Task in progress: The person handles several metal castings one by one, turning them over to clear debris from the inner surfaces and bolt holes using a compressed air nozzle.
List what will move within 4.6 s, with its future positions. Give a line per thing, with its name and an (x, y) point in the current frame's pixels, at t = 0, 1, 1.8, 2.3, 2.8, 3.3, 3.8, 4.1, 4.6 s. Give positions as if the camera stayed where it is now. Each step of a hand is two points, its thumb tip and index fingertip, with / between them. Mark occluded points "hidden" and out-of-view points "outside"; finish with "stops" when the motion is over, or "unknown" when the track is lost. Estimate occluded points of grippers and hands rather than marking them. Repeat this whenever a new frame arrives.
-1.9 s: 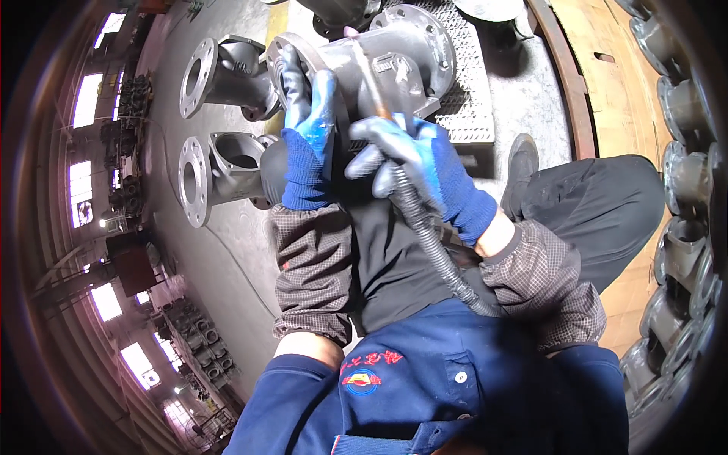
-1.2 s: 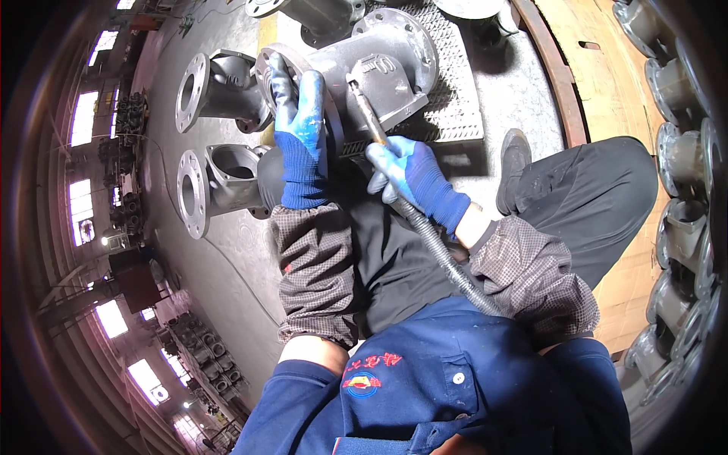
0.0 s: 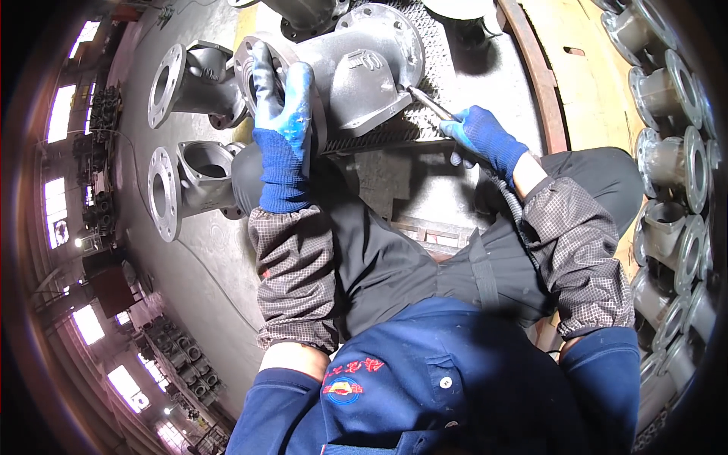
grey flanged valve casting: (339, 75) (338, 94) (392, 71) (386, 61) (320, 77) (311, 78) (311, 78) (311, 78) (357, 73)
pneumatic tool with ribbed hose: (457, 123) (442, 65) (496, 82) (487, 83) (487, 71) (389, 180) (470, 219) (476, 229) (476, 229)
thin metal scraper: hidden (445, 51) (510, 53) (502, 53) (507, 42) (380, 159) (417, 159) (446, 124) (492, 68)
left hand: (298, 74)/(261, 58) (287, 44)/(286, 36) (324, 29)/(327, 30) (304, 34)/(312, 24) (253, 86)/(263, 85) (318, 143)/(381, 133) (398, 191)/(394, 202) (216, 60)/(234, 57) (310, 28)/(319, 40)
right hand: (440, 124)/(445, 132) (396, 76)/(404, 69) (477, 54)/(469, 59) (468, 59)/(463, 59) (483, 55)/(452, 51) (368, 185)/(365, 225) (432, 164)/(440, 151) (412, 5)/(403, 23) (476, 5)/(468, 33)

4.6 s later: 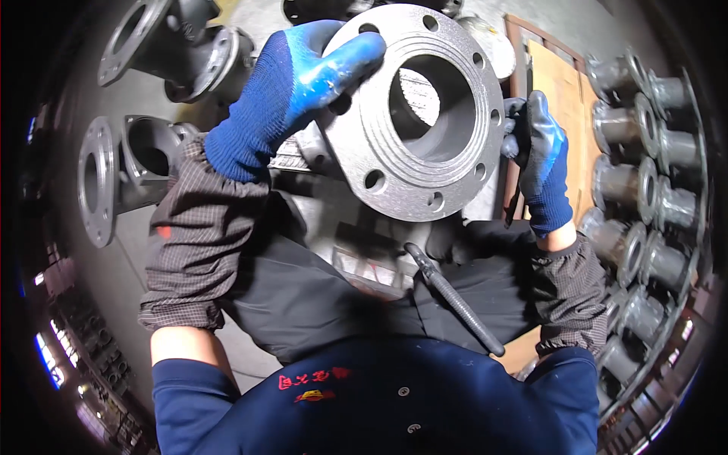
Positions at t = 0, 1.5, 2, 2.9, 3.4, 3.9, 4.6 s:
grey flanged valve casting: (412, 111) (438, 114) (384, 96) (626, 89) (609, 89) (605, 75) (599, 70)
thin metal scraper: (523, 159) (580, 141) (478, 129) (659, 144) (616, 136) (593, 120) (572, 184)
left hand: (404, 41)/(384, 48) (380, 52)/(369, 62) (308, 48)/(333, 49) (623, 46)/(605, 41) (621, 53)/(606, 49) (609, 42)/(591, 40) outside
right hand: (546, 103)/(517, 115) (583, 149)/(576, 133) (458, 91)/(445, 101) (653, 127)/(644, 122) (627, 121)/(615, 120) (637, 93)/(623, 95) (574, 174)/(560, 169)

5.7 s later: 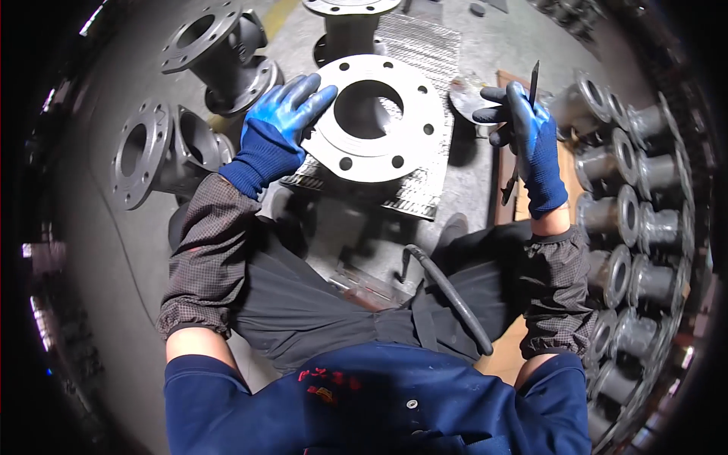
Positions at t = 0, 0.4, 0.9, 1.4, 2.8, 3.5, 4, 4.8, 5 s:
grey flanged valve casting: (370, 123) (369, 132) (418, 154) (415, 172) (376, 144) (359, 129) (347, 143) (364, 134) (375, 125)
thin metal scraper: (529, 114) (497, 93) (507, 109) (508, 117) (489, 174) (456, 149) (433, 210) (481, 133) (456, 156)
left hand: (319, 121)/(338, 87) (303, 79)/(310, 75) (402, 85)/(388, 76) (407, 107)/(403, 84) (336, 163)/(316, 97) (321, 93)/(301, 72) (287, 122)/(289, 93) (307, 107)/(304, 63) (322, 94)/(326, 47)
right hand: (518, 87)/(492, 96) (479, 86)/(459, 97) (488, 108)/(484, 101) (478, 134)/(476, 110) (486, 134)/(468, 145) (444, 136)/(433, 150) (435, 146)/(422, 166) (458, 134)/(442, 137) (436, 183)/(434, 161)

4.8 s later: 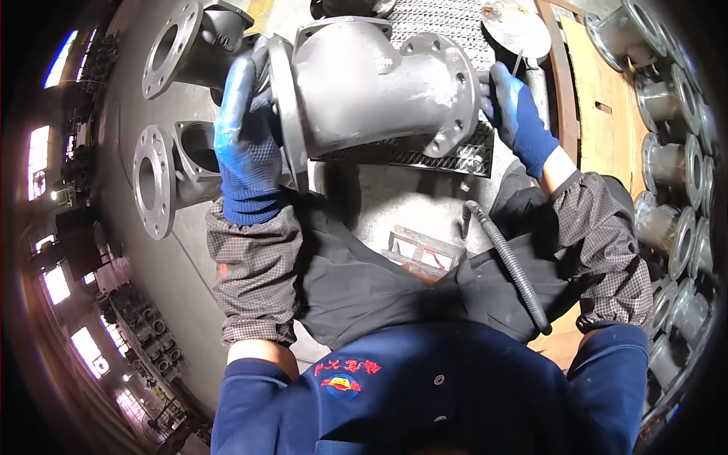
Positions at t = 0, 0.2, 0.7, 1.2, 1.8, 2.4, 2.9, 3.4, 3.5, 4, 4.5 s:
grey flanged valve casting: (370, 97) (382, 82) (381, 86) (387, 110) (356, 113) stops
thin metal scraper: (516, 68) (493, 98) (497, 86) (516, 78) (514, 194) (486, 109) (482, 111) (487, 109) (485, 109) (467, 104) (473, 105)
left hand: (279, 95)/(253, 53) (282, 81)/(253, 32) (349, 110)/(301, 40) (334, 81)/(317, 30) (267, 126)/(252, 93) (263, 132)/(247, 99) (262, 131)/(246, 96) (265, 131)/(246, 93) (265, 132)/(247, 95) (264, 130)/(247, 95) (268, 127)/(245, 95)
right hand: (489, 73)/(470, 80) (475, 133)/(468, 107) (474, 123)/(475, 114) (492, 75)/(479, 88) (513, 82)/(477, 108) (492, 116)/(483, 105) (497, 131)/(480, 99) (500, 124)/(478, 101) (499, 123)/(477, 101) (494, 129)/(470, 93) (497, 129)/(471, 96)

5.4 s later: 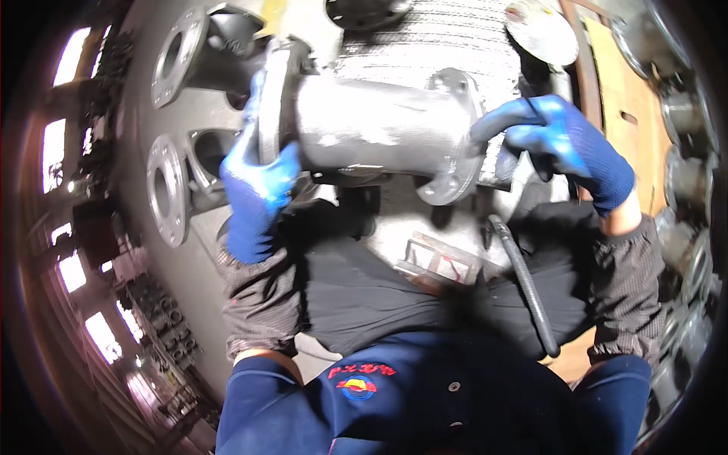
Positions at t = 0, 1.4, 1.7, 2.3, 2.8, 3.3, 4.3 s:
grey flanged valve casting: (370, 127) (419, 127) (423, 125) (430, 129) (432, 128) (424, 124) (407, 113)
thin metal scraper: (535, 116) (510, 138) (490, 135) (485, 123) (481, 116) (557, 152) (505, 30)
left hand: (286, 145)/(266, 103) (353, 82)/(368, 65) (374, 89)/(332, 38) (388, 92)/(330, 37) (382, 100)/(371, 38) (354, 84)/(368, 40) (348, 91)/(337, 33)
right hand: (520, 135)/(489, 132) (507, 171)/(504, 137) (494, 161)/(494, 130) (488, 158)/(489, 126) (484, 160)/(481, 126) (557, 133)/(555, 101) (476, 40)/(447, 21)

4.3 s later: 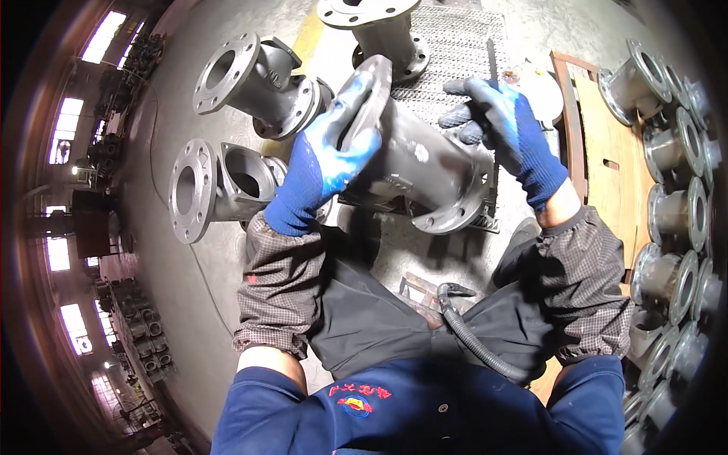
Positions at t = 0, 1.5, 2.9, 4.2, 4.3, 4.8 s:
grey flanged valve casting: (415, 154) (391, 152) (405, 151) (420, 160) stops
pneumatic tool with ribbed hose: (449, 313) (449, 313) (449, 313) (454, 258) (459, 263) (461, 229)
thin metal scraper: (494, 91) (472, 97) hidden (454, 222) (476, 235) (465, 218)
left hand: (372, 131)/(370, 84) (331, 123)/(335, 99) (342, 161)/(350, 151) (393, 216)/(422, 240) (409, 203)/(447, 215) (459, 181)/(474, 187)
right hand: (471, 100)/(451, 84) (466, 97)/(469, 84) (510, 150)/(506, 140) (457, 269)/(435, 242) (465, 278)/(444, 245) (454, 241)/(436, 235)

